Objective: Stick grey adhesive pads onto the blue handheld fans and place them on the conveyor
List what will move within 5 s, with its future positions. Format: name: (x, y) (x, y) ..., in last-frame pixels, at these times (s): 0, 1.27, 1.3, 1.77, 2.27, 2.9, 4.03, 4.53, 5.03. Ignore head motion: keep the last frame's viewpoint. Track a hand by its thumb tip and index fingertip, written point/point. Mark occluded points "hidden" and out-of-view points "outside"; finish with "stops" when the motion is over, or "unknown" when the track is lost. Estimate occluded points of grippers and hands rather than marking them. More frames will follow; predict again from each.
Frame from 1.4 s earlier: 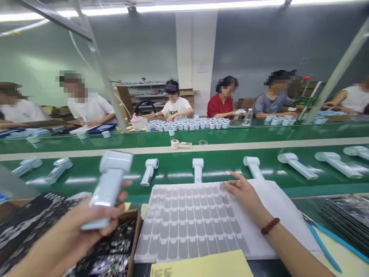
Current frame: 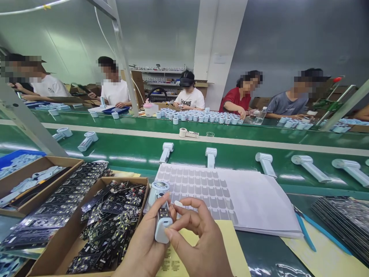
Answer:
light blue handheld fan: (161, 209) (157, 226) (157, 226) (162, 227) (167, 211) (161, 163) (161, 151) stops
light blue handheld fan: (88, 141) (88, 141) (88, 141) (88, 141) (88, 141) (88, 141) (110, 141) (137, 159) (164, 203)
left hand: (169, 196)/(166, 198) (171, 228)/(171, 221) (171, 230)/(172, 222) (179, 224)/(177, 219) (166, 201)/(168, 194) (170, 170)/(169, 163) (119, 136)/(118, 138) (133, 156)/(145, 159) (171, 195)/(168, 193)
right hand: (169, 232)/(178, 207) (183, 263)/(182, 267) (184, 264)/(181, 267) (184, 254)/(187, 259) (175, 233)/(178, 238) (221, 187)/(220, 176) unknown

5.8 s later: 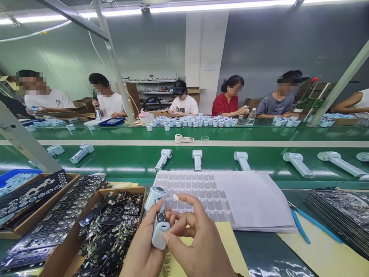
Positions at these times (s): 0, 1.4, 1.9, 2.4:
light blue handheld fan: (158, 215) (155, 222) (152, 225) (149, 228)
grey adhesive pad: (160, 236) (155, 250) hidden hidden
left hand: (165, 203)/(165, 207) (161, 212)/(163, 210) unknown
right hand: (170, 238)/(175, 198) (158, 258)/(176, 194) (175, 226)/(172, 232) (166, 233)/(171, 237)

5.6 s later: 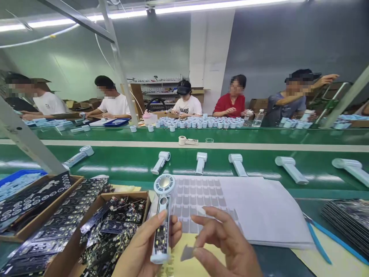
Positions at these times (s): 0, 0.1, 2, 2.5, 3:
light blue handheld fan: (163, 217) (165, 226) (155, 236) (151, 251) hidden
grey adhesive pad: hidden (175, 268) (152, 264) hidden hidden
left hand: (169, 214)/(172, 212) (173, 215)/(170, 214) (160, 221)/(165, 216) (167, 262)/(163, 239) unknown

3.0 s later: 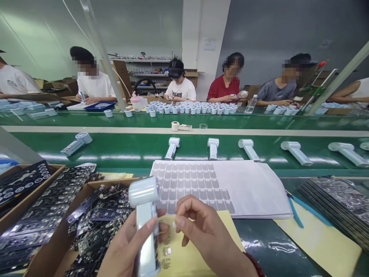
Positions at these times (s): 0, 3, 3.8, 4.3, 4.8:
light blue handheld fan: (77, 143) (151, 187) (158, 214) (156, 211) (161, 220)

